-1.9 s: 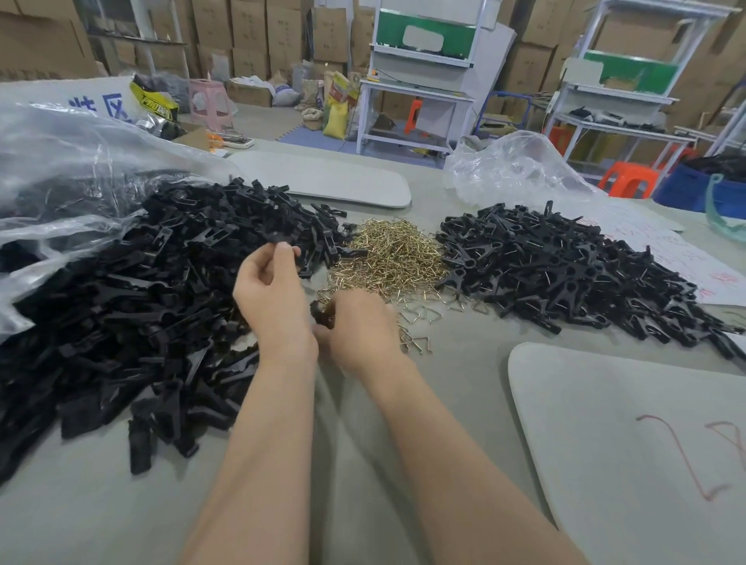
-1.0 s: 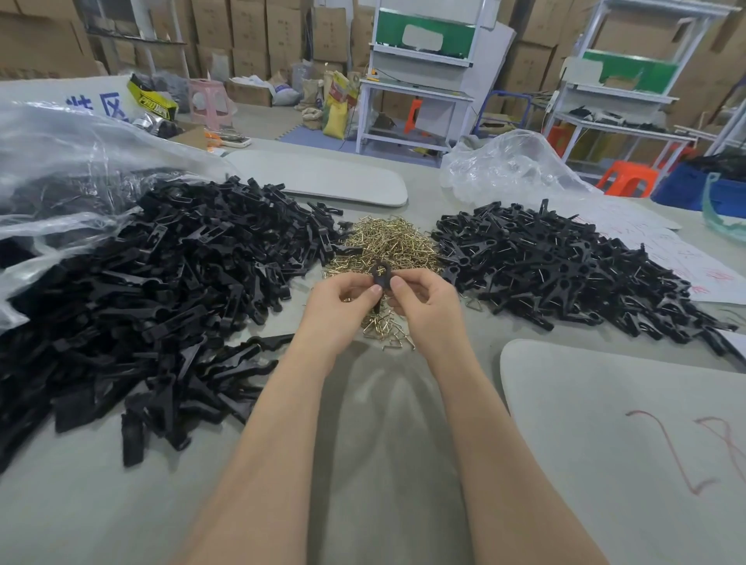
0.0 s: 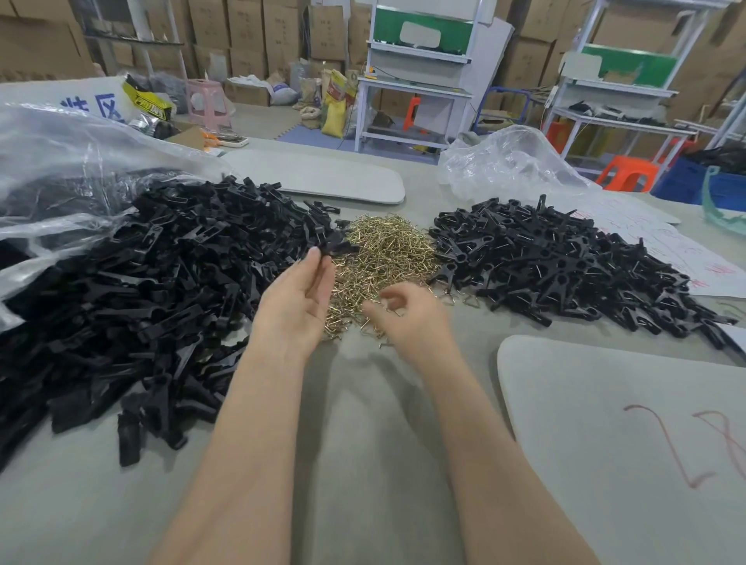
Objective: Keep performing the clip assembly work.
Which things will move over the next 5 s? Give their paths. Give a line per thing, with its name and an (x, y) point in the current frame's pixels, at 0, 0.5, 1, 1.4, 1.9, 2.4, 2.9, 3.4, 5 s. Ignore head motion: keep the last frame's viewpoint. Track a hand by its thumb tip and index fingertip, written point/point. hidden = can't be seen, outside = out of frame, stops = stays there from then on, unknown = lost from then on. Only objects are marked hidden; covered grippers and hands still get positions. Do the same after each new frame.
black plastic clip half: (317, 247) (328, 264) (332, 262) (333, 264) (348, 261) (352, 261) (361, 260) (391, 274) (421, 287)
black plastic clip half: (322, 248) (333, 266) (337, 263) (337, 265) (353, 264) (356, 262) (364, 262) (395, 284) (426, 299)
brass wire spring: hidden hidden hidden hidden (393, 299) (397, 291) (393, 291) (418, 275) (433, 287)
left hand: (323, 252)/(325, 253) (332, 262)/(334, 263) (337, 266)/(339, 263) (335, 267)/(338, 270) (352, 271)/(355, 269) (353, 275)/(351, 272) (358, 276)/(356, 276) (392, 290)/(387, 272) (424, 309)/(420, 289)
right hand: (363, 301)/(380, 291) (377, 294)/(379, 280) (388, 296)/(395, 276) (383, 308)/(375, 305) (400, 298)/(395, 291) (395, 293)/(391, 280) (393, 285)/(390, 285) (423, 267)/(423, 273) (430, 274)/(376, 303)

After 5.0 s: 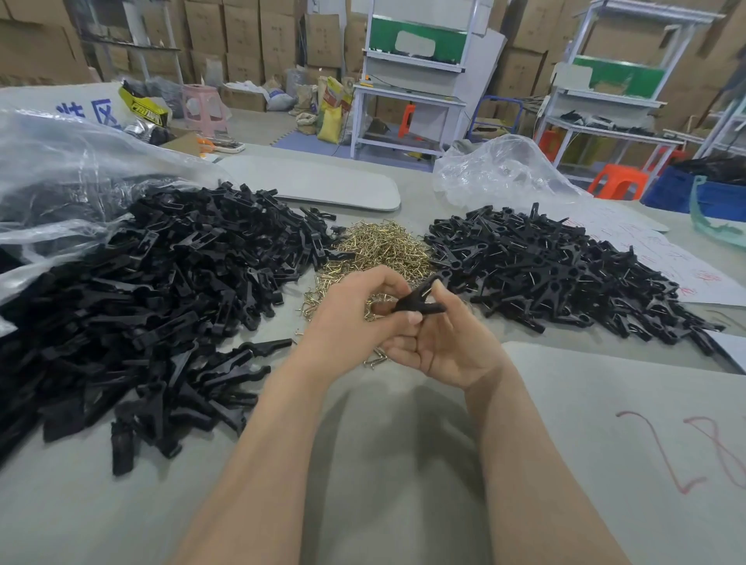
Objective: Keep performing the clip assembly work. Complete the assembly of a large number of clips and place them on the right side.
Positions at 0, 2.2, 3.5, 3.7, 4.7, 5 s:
black plastic clip half: hidden hidden (369, 287) (371, 289) (370, 272) (379, 273)
left hand: (419, 316)/(415, 296) (271, 243)/(269, 219) (359, 290)/(366, 280) (356, 290)/(347, 259) (361, 273)/(365, 269) (353, 276)/(367, 279)
right hand: (425, 282)/(371, 311) (301, 331)/(289, 335) (373, 290)/(372, 274) (374, 296)/(371, 278) (372, 279)/(376, 270) (382, 279)/(381, 267)

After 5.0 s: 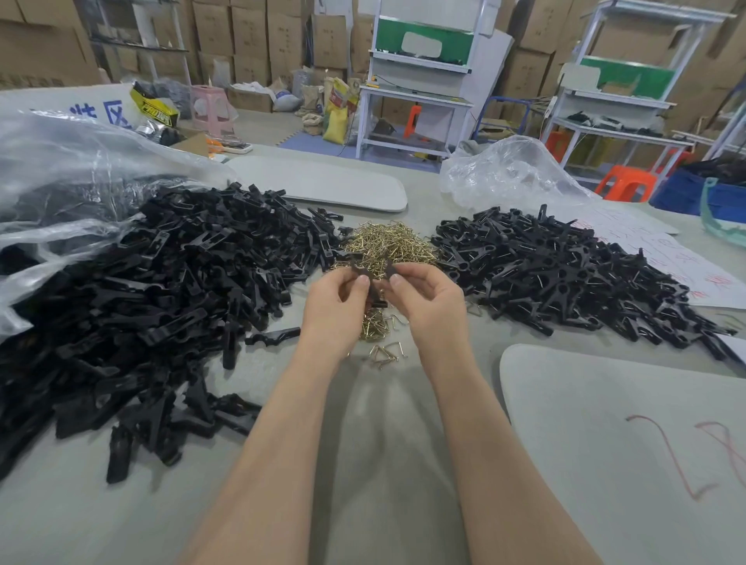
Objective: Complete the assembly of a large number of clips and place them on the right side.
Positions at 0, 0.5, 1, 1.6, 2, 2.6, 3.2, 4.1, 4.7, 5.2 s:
black plastic clip half: (362, 273) (374, 279) (373, 271) (291, 245) (258, 232) (295, 249) (343, 266) (375, 274) (380, 281) (392, 290)
black plastic clip half: (388, 274) (386, 279) (384, 281) (300, 245) (266, 231) (301, 250) (352, 268) (377, 278) (387, 290) (395, 300)
black plastic clip half: hidden hidden (374, 305) (365, 297) (363, 269) hidden hidden hidden hidden hidden
brass wire spring: hidden hidden hidden hidden hidden hidden (387, 304) (404, 290) (416, 281) (408, 288)
left hand: (362, 276)/(375, 279) (371, 278)/(377, 274) (378, 269)/(381, 271) (295, 256)/(301, 256) (268, 239)/(279, 239) (296, 244)/(303, 246) (356, 280)/(346, 272) (380, 292)/(383, 288) (383, 298)/(382, 286) (384, 300)/(385, 281)
right hand: (391, 280)/(390, 268) (393, 277)/(391, 267) (387, 278)/(378, 267) (378, 293)/(372, 292) (371, 276)/(370, 268) (327, 334)/(335, 324) (391, 307)/(382, 296) (385, 297)/(380, 274) (426, 280)/(422, 270) (410, 283)/(413, 288)

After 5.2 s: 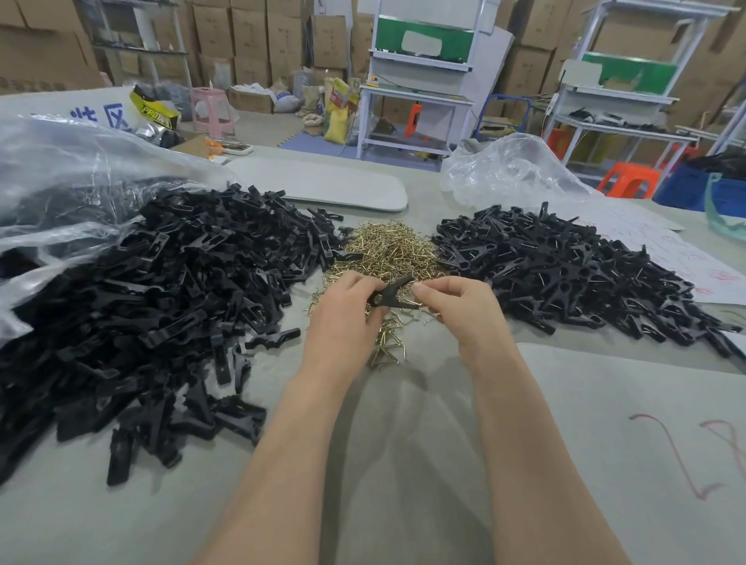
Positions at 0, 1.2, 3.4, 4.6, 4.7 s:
black plastic clip half: (392, 290) (406, 299) hidden hidden hidden
black plastic clip half: (395, 301) (412, 308) hidden hidden hidden
left hand: (384, 300)/(385, 282) (419, 316)/(424, 288) (250, 261)/(244, 239) (354, 274)/(355, 279) (347, 270)/(343, 273)
right hand: (410, 283)/(413, 289) (417, 288)/(381, 306) (267, 284)/(269, 288) (405, 267)/(387, 279) (398, 267)/(384, 290)

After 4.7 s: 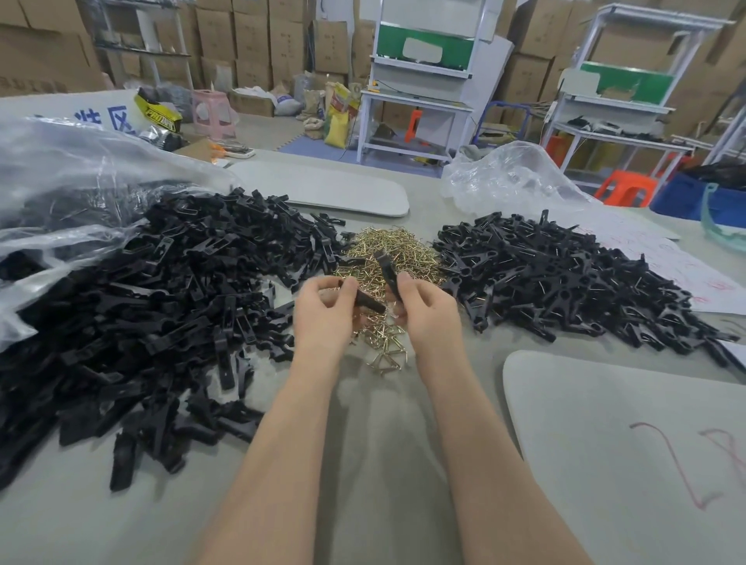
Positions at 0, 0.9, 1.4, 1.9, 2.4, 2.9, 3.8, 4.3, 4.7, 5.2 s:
black plastic clip half: (366, 301) (368, 281) (369, 277) (368, 279) (372, 281) (326, 270) (373, 281) (393, 293) (396, 304) (420, 301)
black plastic clip half: (389, 276) (389, 288) (379, 278) (379, 281) (394, 289) (332, 271) (381, 286) (396, 304) (400, 316) (425, 313)
brass wire spring: hidden hidden hidden hidden hidden hidden (418, 279) (410, 290) (414, 305) (430, 301)
left hand: (351, 276)/(347, 279) (365, 289)/(367, 274) (369, 285)/(365, 275) (369, 282)/(365, 275) (382, 278)/(383, 270) (333, 269)/(337, 270) (381, 296)/(368, 284) (386, 306)/(387, 286) (388, 317)/(394, 298) (419, 324)/(421, 307)
right hand: (401, 274)/(388, 296) (382, 284)/(372, 279) (386, 287)/(380, 276) (385, 287)/(378, 275) (388, 289)/(389, 278) (372, 309)/(381, 304) (427, 281)/(421, 272) (412, 286)/(415, 288) (415, 299)/(417, 300) (424, 288)/(383, 317)

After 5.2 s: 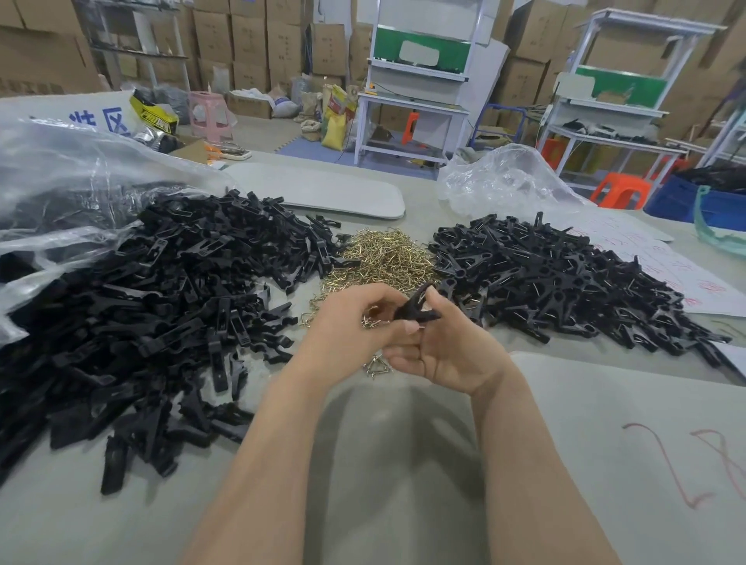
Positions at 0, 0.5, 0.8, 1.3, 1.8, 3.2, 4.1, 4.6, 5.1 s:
black plastic clip half: (414, 303) (403, 301) (449, 272) hidden hidden hidden hidden hidden hidden
black plastic clip half: (418, 315) (408, 312) (453, 278) hidden hidden hidden hidden hidden hidden
black plastic clip half: hidden hidden hidden hidden (366, 281) (349, 281) (341, 288) (353, 278) (370, 281)
black plastic clip half: hidden hidden hidden hidden (377, 284) (374, 283) (351, 296) (383, 282) (380, 281)
left hand: (412, 325)/(414, 308) (410, 319)/(411, 300) (401, 312)/(387, 271) (246, 246)/(250, 228) (374, 287)/(376, 288) (352, 289)/(339, 286) (345, 281)/(332, 272) (353, 286)/(350, 272) (367, 290)/(363, 274)
right hand: (418, 290)/(377, 319) (410, 285)/(370, 318) (434, 271)/(446, 260) (281, 349)/(271, 347) (376, 296)/(373, 280) (372, 289)/(369, 271) (342, 308)/(344, 298) (374, 290)/(371, 280) (384, 288)/(381, 274)

